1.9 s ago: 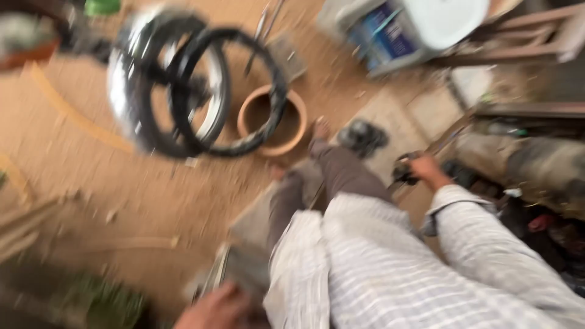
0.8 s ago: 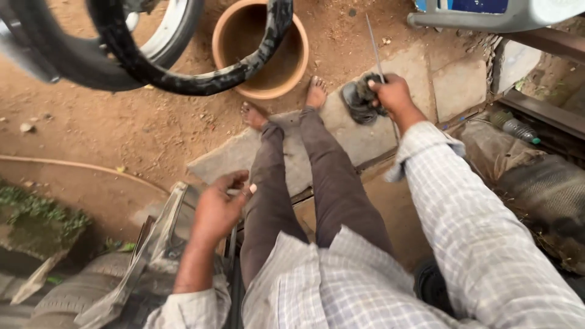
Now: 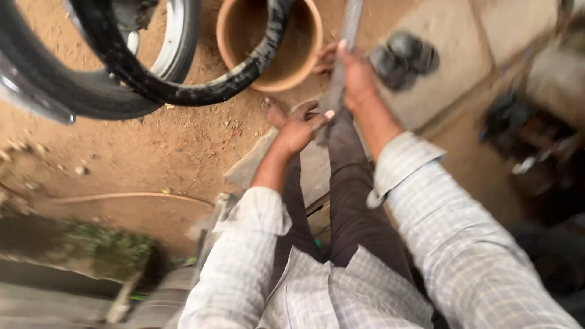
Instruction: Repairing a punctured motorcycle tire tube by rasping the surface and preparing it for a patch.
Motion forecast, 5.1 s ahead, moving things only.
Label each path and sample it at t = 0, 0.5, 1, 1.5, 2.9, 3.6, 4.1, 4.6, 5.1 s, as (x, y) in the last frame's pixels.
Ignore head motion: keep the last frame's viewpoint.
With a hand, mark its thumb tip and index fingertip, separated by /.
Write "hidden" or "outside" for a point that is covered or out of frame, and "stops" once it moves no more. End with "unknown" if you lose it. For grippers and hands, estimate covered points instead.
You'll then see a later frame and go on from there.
long flat metal rasp: (343, 64) (357, 118) (373, 118) (385, 126) (353, 113) (347, 95) (319, 22) outside hidden
low wooden stool: hidden (412, 154) (412, 154) (445, 126) (384, 124) (381, 123) (381, 123) (381, 123) hidden
left hand: (323, 116)/(314, 107) (335, 145)/(333, 145) (364, 144)/(358, 145) (378, 149)/(375, 151) (351, 141)/(348, 143) (343, 123)/(336, 122) (309, 67)/(305, 68) outside outside
right hand: (338, 48)/(329, 50) (352, 121)/(339, 117) (397, 169)/(396, 171) (404, 149)/(407, 148) (412, 133)/(413, 125) (361, 108)/(356, 109) (316, 23)/(311, 27) outside outside

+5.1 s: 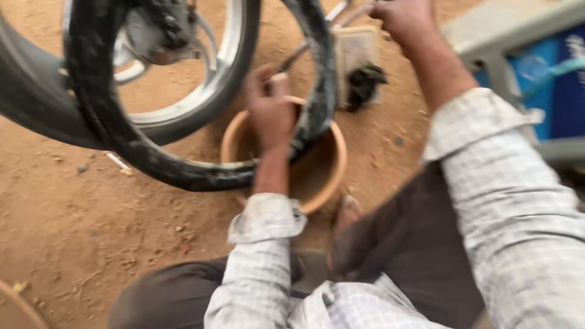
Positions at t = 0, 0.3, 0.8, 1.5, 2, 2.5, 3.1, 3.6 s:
black rubber inner tube: (219, 176) (205, 172) (216, 168) (230, 168) (227, 161) (170, 180) outside hidden
left hand: (277, 85)/(270, 76) (145, 129)/(126, 130) (153, 182)/(164, 192) (163, 187)/(178, 181) (153, 191)/(169, 183) (141, 204)/(177, 162) outside unknown

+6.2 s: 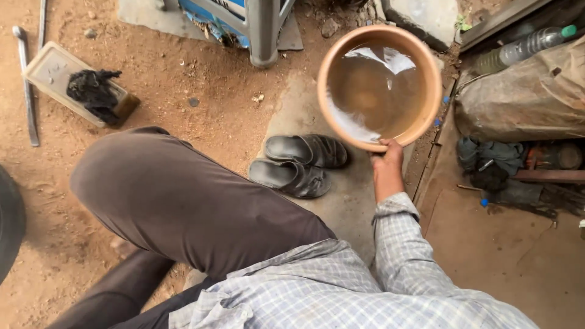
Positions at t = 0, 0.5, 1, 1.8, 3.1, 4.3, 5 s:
round terracotta-colored basin: (379, 88) (376, 74) (229, 205) stops
right hand: (384, 140)/(385, 133) (376, 120)/(374, 117) (274, 71)/(255, 90) outside outside outside outside

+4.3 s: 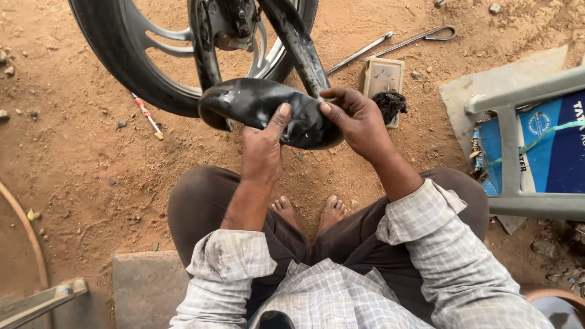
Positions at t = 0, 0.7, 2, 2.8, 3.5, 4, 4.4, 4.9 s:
black rubber inner tube: (270, 108) (258, 106) (276, 110) (272, 96) (272, 87) (269, 86) stops
tiny pale stick: (307, 138) (307, 138) (307, 138) (307, 138) (307, 138) (326, 100) hidden hidden
left hand: (287, 109)/(284, 99) (269, 94)/(268, 95) (318, 139)/(314, 119) (307, 106)/(304, 93) (302, 93)/(295, 84) (304, 93)/(301, 88) (302, 93)/(296, 86) (300, 93)/(294, 86)
right hand: (327, 105)/(321, 104) (313, 120)/(307, 122) (312, 88)/(300, 80) (344, 94)/(338, 87) (330, 103)/(335, 90) (329, 107)/(333, 100) (358, 106)/(368, 109) (375, 113)/(391, 95)

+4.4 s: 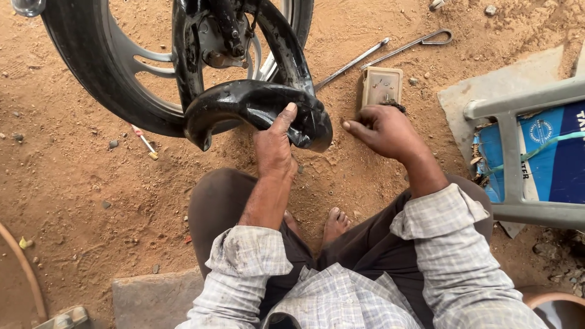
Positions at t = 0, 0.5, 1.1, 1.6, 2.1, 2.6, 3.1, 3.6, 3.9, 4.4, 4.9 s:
dirty black rag: (395, 108) (388, 113) (376, 75) (367, 133) (302, 132) (315, 120) (353, 131) (310, 143) (303, 137) (333, 134) (320, 126)
left hand: (292, 108)/(285, 102) (290, 109)/(284, 101) (289, 105)/(285, 99) (289, 108)/(288, 105) (287, 117)/(294, 116) (301, 120)/(302, 115) (297, 115)/(298, 113) (292, 115)/(296, 113) stops
right hand: (349, 117)/(359, 119) (366, 121)/(381, 101) (406, 83)/(414, 71) (390, 101)/(402, 84) (300, 132)/(307, 125) (322, 90)/(330, 83) (350, 94)/(359, 96) (308, 129)/(313, 122) (307, 130)/(312, 118) (333, 113)/(331, 104) (340, 99)/(344, 87)

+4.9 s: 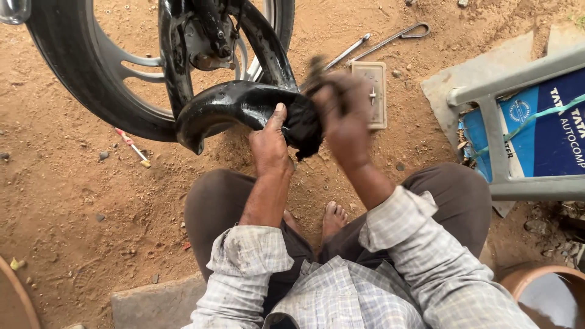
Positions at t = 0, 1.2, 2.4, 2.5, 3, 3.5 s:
black rubber inner tube: (245, 103) (252, 107) (251, 110) (251, 110) (255, 114) (261, 116)
dirty black rag: (308, 114) (348, 87) (326, 155) (329, 156) (377, 132) hidden
left hand: (280, 111)/(287, 113) (276, 111)/(282, 108) (278, 114)/(285, 116) (279, 114)/(285, 115) (270, 113)/(271, 113) (270, 114)/(273, 113)
right hand: (326, 92)/(329, 80) (349, 74)/(352, 66) (320, 142)/(317, 135) (319, 139)/(317, 130) (373, 114)/(367, 109) outside

